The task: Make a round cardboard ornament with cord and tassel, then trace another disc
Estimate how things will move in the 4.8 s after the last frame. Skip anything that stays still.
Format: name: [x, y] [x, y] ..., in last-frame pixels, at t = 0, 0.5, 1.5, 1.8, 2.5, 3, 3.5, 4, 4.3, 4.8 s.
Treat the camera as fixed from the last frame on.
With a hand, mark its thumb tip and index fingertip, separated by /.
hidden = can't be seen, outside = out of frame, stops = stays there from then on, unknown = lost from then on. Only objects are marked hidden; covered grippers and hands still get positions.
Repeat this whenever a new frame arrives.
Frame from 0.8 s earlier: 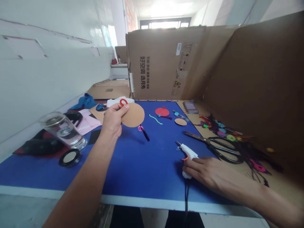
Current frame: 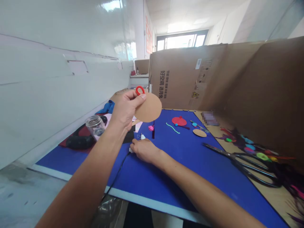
round cardboard ornament with red loop and tassel: [148, 108] [165, 118] [182, 139] [183, 142] [184, 144] [183, 141] [192, 141] [193, 140] [184, 138] [185, 140]
white hot glue gun: [140, 141] [147, 142] stops
left hand: [149, 95]/[143, 98] [165, 108]/[159, 112] [185, 130]/[180, 132] [185, 131]/[180, 134] [184, 132]/[180, 135] [182, 128]/[179, 132] [188, 133]/[185, 131] [187, 133]/[181, 133] [182, 131]/[177, 132] [183, 130]/[182, 130]
right hand: [137, 149]/[135, 150] [177, 156]/[168, 156] [186, 130]/[185, 134] [184, 130]/[183, 134] [184, 131]/[184, 135] [184, 131]/[182, 133] [187, 133]/[184, 133] [186, 134]/[182, 135] [193, 126]/[191, 130] [188, 130]/[188, 133]

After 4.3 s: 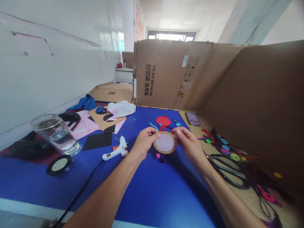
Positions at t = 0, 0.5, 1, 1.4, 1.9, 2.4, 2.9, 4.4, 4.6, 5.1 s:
round cardboard ornament with red loop and tassel: [165, 142] [166, 145] [167, 147] [167, 149] [166, 148] [166, 149] [166, 149] [164, 148] [165, 148] [162, 151]
left hand: [163, 135]/[159, 135] [164, 134]/[163, 133] [167, 136]/[166, 138] [166, 137]/[166, 140] [165, 136]/[165, 136] [165, 136]/[165, 139] stops
right hand: [175, 130]/[173, 133] [169, 134]/[169, 138] [169, 134]/[169, 139] [169, 135]/[169, 140] [168, 135]/[168, 140] [167, 136]/[168, 141] [166, 137]/[167, 141] [167, 136]/[168, 141] [167, 136]/[168, 141] [164, 138]/[164, 143]

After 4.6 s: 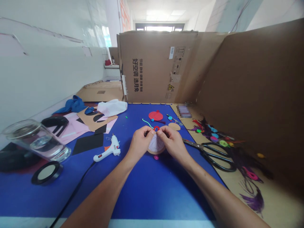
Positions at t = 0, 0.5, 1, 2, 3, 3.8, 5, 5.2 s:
round cardboard ornament with red loop and tassel: [156, 143] [153, 146] [154, 146] [161, 148] [157, 143] [156, 151] [169, 121] [165, 122]
left hand: [154, 131]/[154, 136] [154, 131]/[154, 134] [153, 128]/[154, 129] [155, 133]/[156, 132] [158, 131]/[156, 134] [161, 136]/[157, 140] [155, 128]/[153, 124] [158, 131]/[156, 123]
right hand: [157, 131]/[158, 136] [154, 133]/[155, 139] [155, 133]/[157, 138] [155, 133]/[157, 138] [157, 129]/[159, 133] [158, 132]/[155, 132] [166, 107]/[172, 111] [163, 107]/[168, 111]

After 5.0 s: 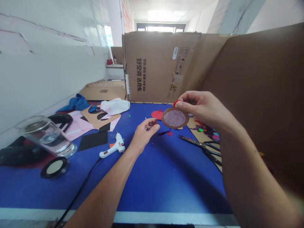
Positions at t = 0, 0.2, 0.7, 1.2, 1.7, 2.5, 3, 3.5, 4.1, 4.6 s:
round cardboard ornament with red loop and tassel: [175, 118] [171, 119] [162, 118] [163, 119] [163, 120] [161, 117] [162, 118] [161, 119] stops
left hand: [160, 126]/[158, 122] [164, 128]/[161, 121] [161, 123]/[160, 126] [162, 125]/[161, 130] [158, 122]/[155, 130] [158, 125]/[154, 128] [158, 125]/[155, 128] [156, 123]/[153, 125] [154, 120]/[151, 124] [152, 121]/[150, 124]
right hand: [173, 104]/[178, 109] [170, 104]/[174, 109] [164, 102]/[165, 107] [165, 101]/[165, 104] [169, 98]/[167, 103] [166, 121]/[166, 126] [161, 127]/[161, 128] [161, 128]/[160, 130] [160, 129]/[160, 131] [163, 125]/[162, 130]

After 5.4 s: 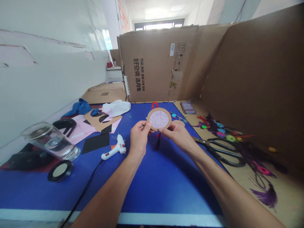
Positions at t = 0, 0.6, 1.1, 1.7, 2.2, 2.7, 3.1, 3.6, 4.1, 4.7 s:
round cardboard ornament with red loop and tassel: [159, 120] [155, 126] [154, 130] [152, 131] [153, 127] [154, 124] [157, 120] [159, 120] [160, 120] [158, 123]
left hand: [152, 122]/[150, 125] [148, 121]/[146, 124] [150, 122]/[148, 125] [150, 121]/[147, 125] [150, 120]/[147, 123] [151, 121]/[148, 125] [152, 123]/[152, 127] [158, 127]/[155, 130] [154, 124]/[152, 126] [152, 122]/[150, 125]
right hand: [158, 129]/[159, 131] [155, 132]/[155, 132] [155, 132]/[156, 132] [154, 133]/[157, 134] [157, 128]/[159, 131] [158, 126]/[160, 129] [160, 125]/[161, 127] [158, 128]/[159, 124] [158, 129]/[159, 122] [156, 132]/[157, 122]

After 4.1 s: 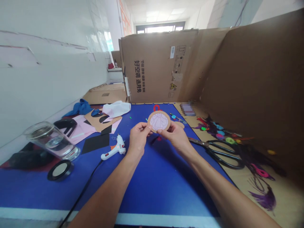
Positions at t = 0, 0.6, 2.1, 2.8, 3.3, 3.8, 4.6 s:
round cardboard ornament with red loop and tassel: [159, 122] [157, 124] [161, 131] [157, 123] stops
left hand: [153, 125]/[151, 127] [151, 124]/[149, 126] [157, 128]/[155, 130] [153, 125]/[151, 129] [157, 128]/[156, 126] [159, 129]/[158, 129] [157, 129]/[156, 127]
right hand: [157, 130]/[158, 123] [156, 133]/[156, 123] [163, 124]/[164, 127] [161, 124]/[163, 128] [158, 129]/[159, 126] [157, 130]/[158, 123] [159, 128]/[162, 127]

